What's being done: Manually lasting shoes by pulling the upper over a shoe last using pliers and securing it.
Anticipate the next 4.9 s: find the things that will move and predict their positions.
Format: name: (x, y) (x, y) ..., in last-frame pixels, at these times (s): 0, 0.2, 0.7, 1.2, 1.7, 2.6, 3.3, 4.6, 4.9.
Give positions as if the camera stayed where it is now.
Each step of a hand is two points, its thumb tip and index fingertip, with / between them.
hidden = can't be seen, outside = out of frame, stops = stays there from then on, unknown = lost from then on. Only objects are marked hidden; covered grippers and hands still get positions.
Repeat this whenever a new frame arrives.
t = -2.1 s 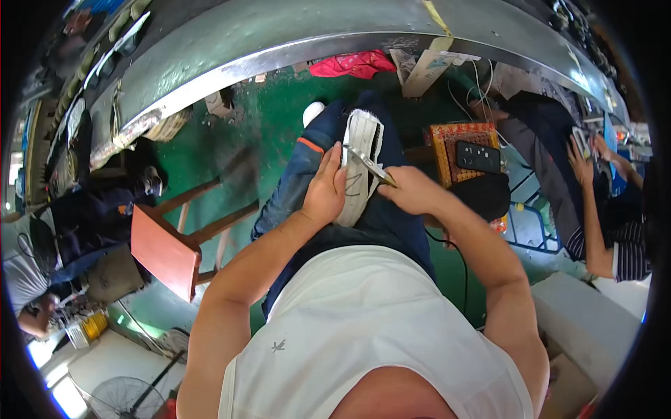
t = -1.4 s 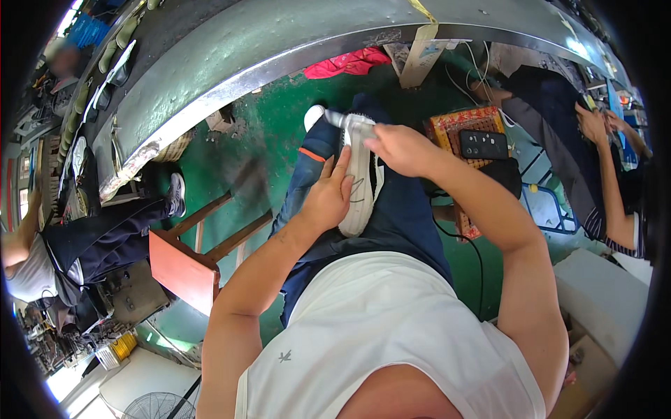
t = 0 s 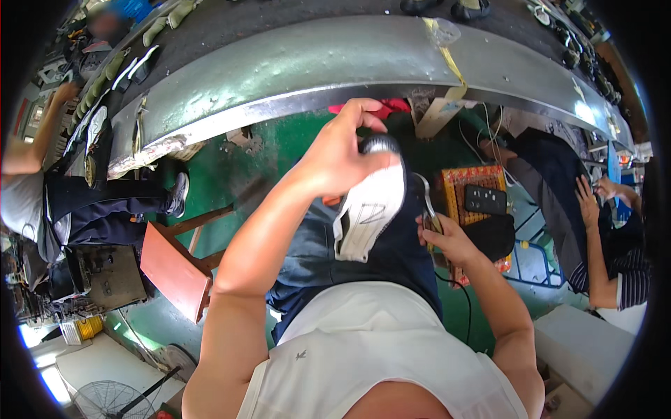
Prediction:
metal lasting pliers with yellow handles: (430, 209) (410, 222) (383, 216) (393, 213) (399, 215) (407, 236) (395, 254) (386, 203) (381, 241)
black shoe with orange laces: (369, 201) (366, 214) (367, 220) (370, 216) (373, 216) stops
left hand: (385, 160)/(376, 109) (349, 174)/(359, 185) (346, 199)/(350, 194) (369, 191)/(363, 184) (377, 194)/(372, 190) (384, 199)/(371, 193) (373, 227)/(360, 188) (364, 255)/(345, 207) (367, 257)/(345, 208)
right hand: (423, 227)/(421, 229) (415, 247)/(415, 244) (394, 238)/(405, 235) (396, 233)/(390, 235) (392, 231)/(396, 241) (419, 255)/(419, 247) (405, 266)/(412, 262) (391, 214)/(403, 224) (386, 249)/(401, 251)

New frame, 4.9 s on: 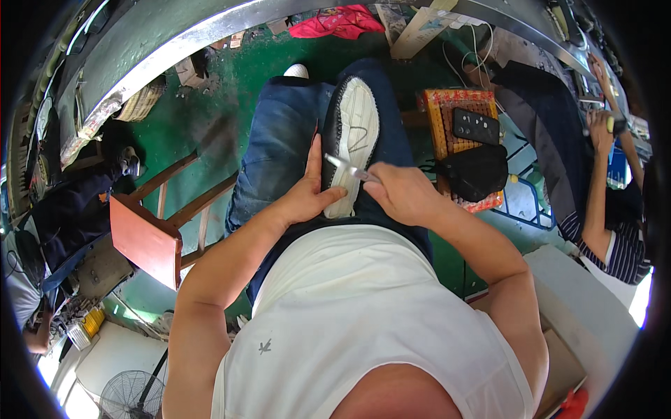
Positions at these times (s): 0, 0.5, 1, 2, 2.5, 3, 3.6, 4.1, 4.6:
metal lasting pliers with yellow handles: (359, 173) (403, 110) outside stops
black shoe with orange laces: (350, 147) (339, 143) (334, 142) (323, 131) (324, 131) (324, 130) (329, 131) (328, 128) (327, 124)
left hand: (343, 192)/(314, 136) (342, 115)/(313, 108) (307, 100)/(318, 104) (316, 114)/(318, 106) (322, 123)/(326, 114) (313, 122)/(325, 103) (244, 138)/(243, 121) (295, 124)/(298, 117) (293, 123)/(291, 131)
right hand: (365, 183)/(383, 184) (403, 127)/(409, 144) (362, 5)/outside (347, 99)/(340, 111) (354, 99)/(340, 100) (330, 129)/(333, 126) (348, 103)/(355, 99) (349, 130)/(352, 120) (363, 75)/(355, 76)

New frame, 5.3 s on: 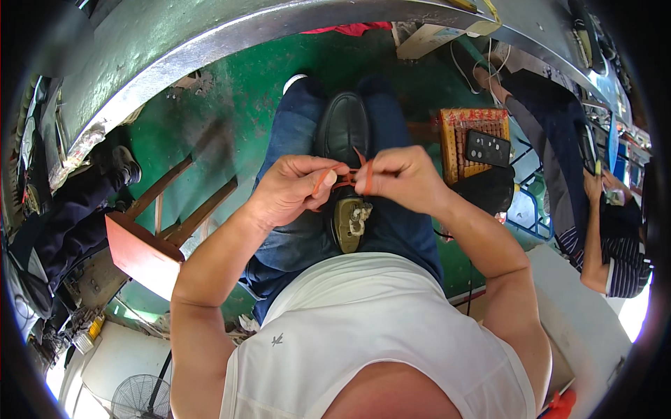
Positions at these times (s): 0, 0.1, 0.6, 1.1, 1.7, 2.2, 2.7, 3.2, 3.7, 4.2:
metal lasting pliers with yellow handles: (459, 3) (459, 3) (459, 3) (459, 3) (459, 3) (459, 3) (459, 3) outside outside (391, 186)
black shoe with orange laces: (347, 170) (346, 163) (353, 176) (374, 174) hidden hidden hidden hidden hidden hidden
black shoe with white lining and brown insole: hidden hidden hidden hidden hidden hidden hidden outside (359, 195) (336, 166)
left hand: (331, 175)/(345, 174) (342, 166)/(353, 164) (339, 183)/(343, 181) (310, 176)/(311, 151) outside unknown
right hand: (359, 187)/(356, 182) (354, 192)/(353, 187) (381, 169)/(387, 166) (367, 216)/(359, 189) unknown

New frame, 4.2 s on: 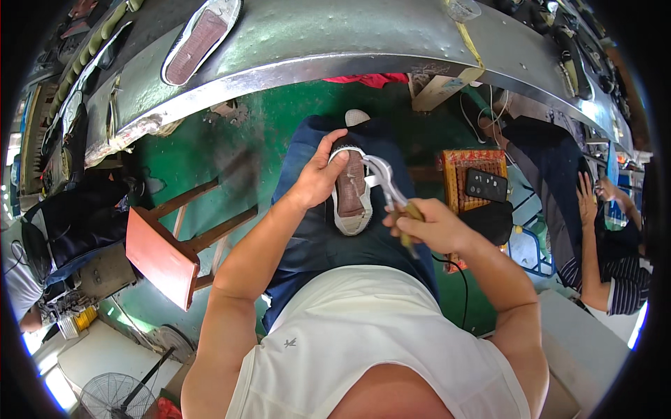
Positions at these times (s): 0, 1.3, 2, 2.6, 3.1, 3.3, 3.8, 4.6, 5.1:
metal lasting pliers with yellow handles: (394, 199) (397, 185) (395, 180) (396, 148) (392, 180) (419, 207) (383, 228) (380, 217) (375, 195)
black shoe with white lining and brown insole: (351, 189) (372, 227) (372, 217) (358, 188) (360, 210) (374, 207) (376, 205) (362, 202) (364, 187)
left hand: (346, 153)/(346, 133) (364, 250)/(372, 189) (370, 242)/(363, 176) (352, 189)/(345, 178) (348, 237)/(360, 204) (364, 240)/(351, 195) (368, 240)/(352, 198) (340, 205)/(357, 199) (344, 199)/(340, 183)
right hand: (397, 221)/(390, 220) (382, 208)/(382, 194) (379, 222)/(381, 185) (367, 182)/(377, 156) (388, 212)/(386, 197) (414, 231)/(411, 219) (412, 235)/(400, 217) (396, 235)/(403, 225) (397, 213)/(396, 196)

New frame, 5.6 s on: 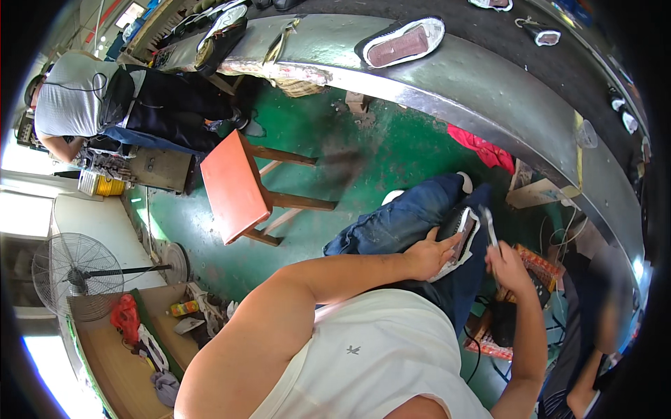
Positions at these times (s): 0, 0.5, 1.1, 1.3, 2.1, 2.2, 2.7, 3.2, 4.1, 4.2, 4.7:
metal lasting pliers with yellow handles: (492, 235) (473, 242) (489, 273) (487, 279) (452, 276) (461, 276) (467, 281) (455, 256) (483, 258) (481, 253) (481, 252)
black shoe with white lining and brown insole: (456, 243) (461, 249) (502, 227) (468, 241) (457, 252) (457, 253) (465, 257) (455, 253) (519, 33) (502, 20) (509, 27)
left hand: (448, 256)/(457, 237) (436, 259)/(438, 232) (456, 228)/(484, 189) (479, 205)/(477, 191) (441, 243)/(442, 230) (442, 249)/(444, 229) (444, 259)/(462, 240) (435, 264)/(438, 230) (529, 46)/(530, 30) (508, 42)/(513, 35) (433, 42)/(426, 32)
right hand: (484, 263)/(485, 270) (470, 256)/(472, 269) (484, 279)/(475, 280) (477, 289)/(473, 285) (447, 292)/(453, 290) (457, 292)/(462, 289) (461, 291)/(455, 297) (460, 272)/(464, 274) (484, 262)/(470, 267) (484, 259)/(470, 265) (484, 256)/(470, 263)

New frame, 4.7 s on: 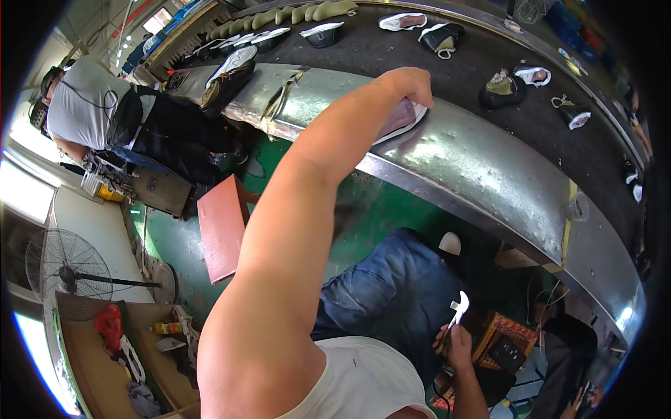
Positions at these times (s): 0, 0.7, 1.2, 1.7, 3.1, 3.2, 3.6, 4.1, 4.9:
metal lasting pliers with yellow handles: (455, 319) (466, 334) (466, 339) (432, 327) (464, 332) (470, 329) (480, 312) (446, 321) (422, 338)
black shoe with white lining and brown insole: (398, 118) (385, 328) (392, 317) (413, 316) (425, 342) (424, 345) (430, 330) (413, 321) (419, 329)
left hand: (427, 107)/(423, 94) (377, 327)/(393, 291) (436, 323)/(426, 311) (419, 284)/(428, 264) (397, 354)/(422, 323) (401, 345)/(418, 323) (414, 309)/(420, 284) (407, 304)/(409, 308) (401, 338)/(411, 315)
right hand: (457, 324)/(443, 330) (475, 332)/(458, 332) (460, 338)/(455, 336) (420, 347)/(420, 335) (425, 365)/(451, 330) (433, 366)/(455, 334) (449, 336)/(463, 314) (423, 336)/(427, 326) (436, 364)/(438, 361)

